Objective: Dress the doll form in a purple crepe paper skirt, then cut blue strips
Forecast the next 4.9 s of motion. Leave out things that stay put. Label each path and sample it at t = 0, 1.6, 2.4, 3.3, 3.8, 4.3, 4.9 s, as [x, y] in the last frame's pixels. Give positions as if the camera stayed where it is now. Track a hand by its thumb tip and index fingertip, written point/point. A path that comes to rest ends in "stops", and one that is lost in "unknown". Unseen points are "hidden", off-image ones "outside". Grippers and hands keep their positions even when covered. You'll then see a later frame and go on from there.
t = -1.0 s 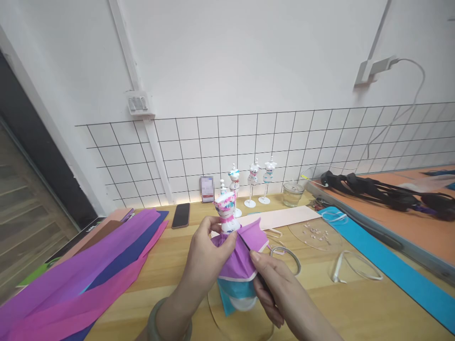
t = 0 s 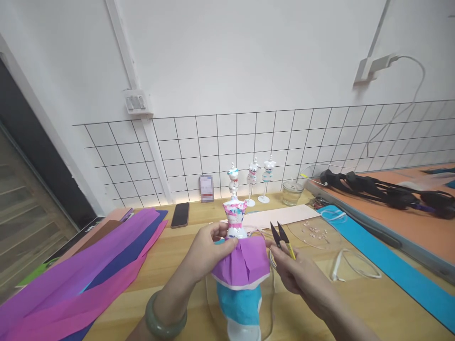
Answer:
doll form with purple and blue skirt: [240, 262] [227, 244] [225, 240] [244, 264] [239, 271] [227, 252] [221, 246]
yellow and black thread snips: [284, 243] [306, 230] [322, 276] [326, 289] stops
small purple crepe paper offcut: [255, 252] [292, 237] [290, 240] stops
left hand: [239, 238]/[240, 231] [226, 224]/[227, 218] [220, 220]/[215, 205] [238, 230]/[239, 215] [241, 234]/[244, 235] [228, 224]/[227, 222] [224, 222]/[217, 216]
right hand: [269, 243]/[272, 258] [299, 236]/[301, 241] [327, 281]/[324, 281] [244, 239]/[247, 218] [241, 245]/[244, 218] [254, 229]/[252, 211] [214, 191]/[219, 200]

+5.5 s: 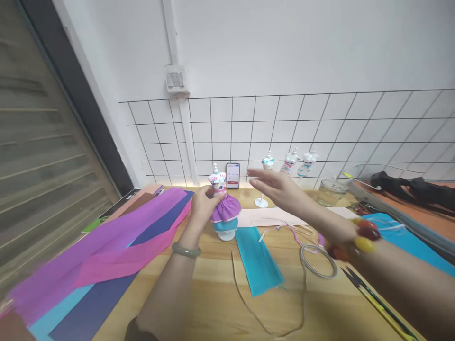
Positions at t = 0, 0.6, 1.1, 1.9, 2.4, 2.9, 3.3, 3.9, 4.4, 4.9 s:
doll form with purple and blue skirt: [225, 207] [228, 209] [238, 222] [238, 227] [241, 230] [243, 231] [245, 235] [245, 231] [252, 232] [267, 239]
left hand: [226, 193]/[221, 190] [232, 198]/[225, 193] [240, 201]/[236, 190] [245, 203]/[241, 191] [250, 208]/[248, 192] [249, 207]/[249, 200] [252, 208]/[252, 191] [257, 210]/[256, 191] [263, 213]/[261, 198] [271, 215]/[266, 196]
right hand: [251, 182]/[245, 172] [271, 239]/[264, 236] [252, 215]/[249, 213] [261, 227]/[257, 217] [259, 232]/[253, 225] unknown

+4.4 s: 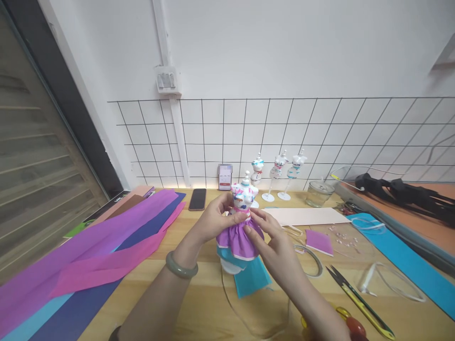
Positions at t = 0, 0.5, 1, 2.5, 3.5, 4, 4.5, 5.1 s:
doll form with purple and blue skirt: [237, 234] [251, 240] [279, 227] [236, 226] [222, 211] [208, 205] [213, 205] [217, 211]
left hand: [248, 215]/[247, 200] [254, 216]/[252, 198] [262, 231]/[258, 208] [242, 206]/[242, 198] [226, 200]/[227, 194] [209, 193]/[209, 187] [212, 194]/[213, 190] [222, 202]/[216, 187]
right hand: [246, 225]/[242, 211] [258, 225]/[251, 214] [288, 215]/[281, 211] [239, 211]/[230, 200] [252, 205]/[246, 198] [323, 267]/[310, 254] [327, 301]/[315, 291] [322, 300]/[309, 291]

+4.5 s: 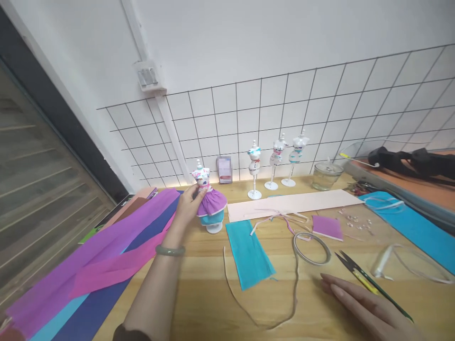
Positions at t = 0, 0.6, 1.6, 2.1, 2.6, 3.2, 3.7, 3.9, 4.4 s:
small blue crepe paper rectangle: [249, 254] [249, 254] [249, 254] [249, 254] [249, 254] [250, 253] [248, 253] [246, 256] [285, 313]
long cream ribbon strip: [292, 314] [292, 314] [292, 314] [286, 303] [255, 291] [296, 321] stops
left hand: [207, 190]/[208, 185] [216, 197]/[211, 182] [215, 251]/[207, 275] [269, 314]/[271, 328] [241, 315]/[243, 296] [235, 283]/[237, 284] [238, 258]/[226, 258] [240, 261]/[226, 259] [244, 261]/[256, 265]
right hand: [334, 290]/[322, 280] [329, 290]/[316, 280] [331, 269]/[321, 264] [319, 266]/[308, 259] [326, 268]/[313, 256] [274, 262]/[263, 246] [267, 259]/[261, 241] [262, 266]/[253, 243] [304, 295]/[278, 259]

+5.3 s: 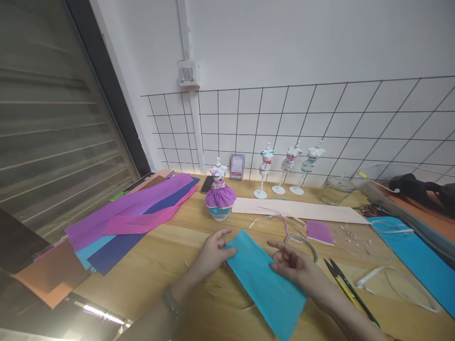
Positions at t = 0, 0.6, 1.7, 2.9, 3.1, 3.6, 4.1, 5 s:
small blue crepe paper rectangle: [266, 283] [259, 263] [278, 239] [321, 235] [315, 227] stops
bunch of pink and white ribbon scraps: [282, 218] [282, 218] [282, 218] [282, 218] [282, 218] [279, 209] [297, 191] [242, 240]
left hand: [241, 250]/[233, 232] [240, 239]/[234, 217] [224, 216]/[218, 212] [197, 206]/[210, 212] [202, 209]/[213, 215] [210, 211]/[219, 218] [228, 226]/[230, 231] [242, 245]/[242, 253]
right hand: [270, 265]/[266, 245] [263, 243]/[265, 250] [281, 227]/[280, 234] [317, 220]/[317, 212] [288, 218]/[289, 208] [283, 207]/[280, 206] [300, 189]/[297, 187] [252, 238]/[242, 236]

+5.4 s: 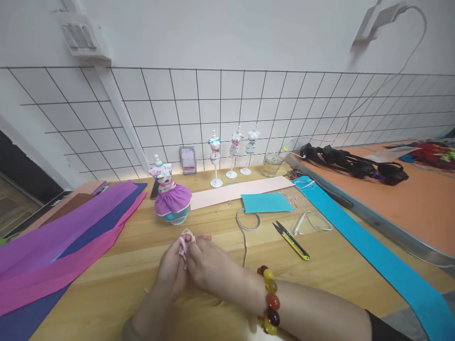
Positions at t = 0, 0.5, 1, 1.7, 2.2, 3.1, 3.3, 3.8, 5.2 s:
bunch of pink and white ribbon scraps: [185, 244] [171, 239] [176, 250] [196, 250] [200, 252] [184, 242] [190, 238] [211, 251] [193, 235]
looped white ribbon strip: [309, 222] [309, 222] [302, 224] [291, 217] [264, 226] [195, 250] [195, 253] [206, 261] hidden
left hand: [191, 237]/[191, 240] [177, 236]/[170, 243] [186, 241]/[178, 251] [201, 247]/[201, 242] [205, 247]/[207, 243] [189, 242]/[191, 232] [191, 240]/[187, 228] [208, 258]/[199, 252] [191, 241]/[191, 240]
right hand: [192, 260]/[185, 253] [216, 253]/[210, 256] [310, 221]/[308, 217] [297, 212]/[300, 213] unknown

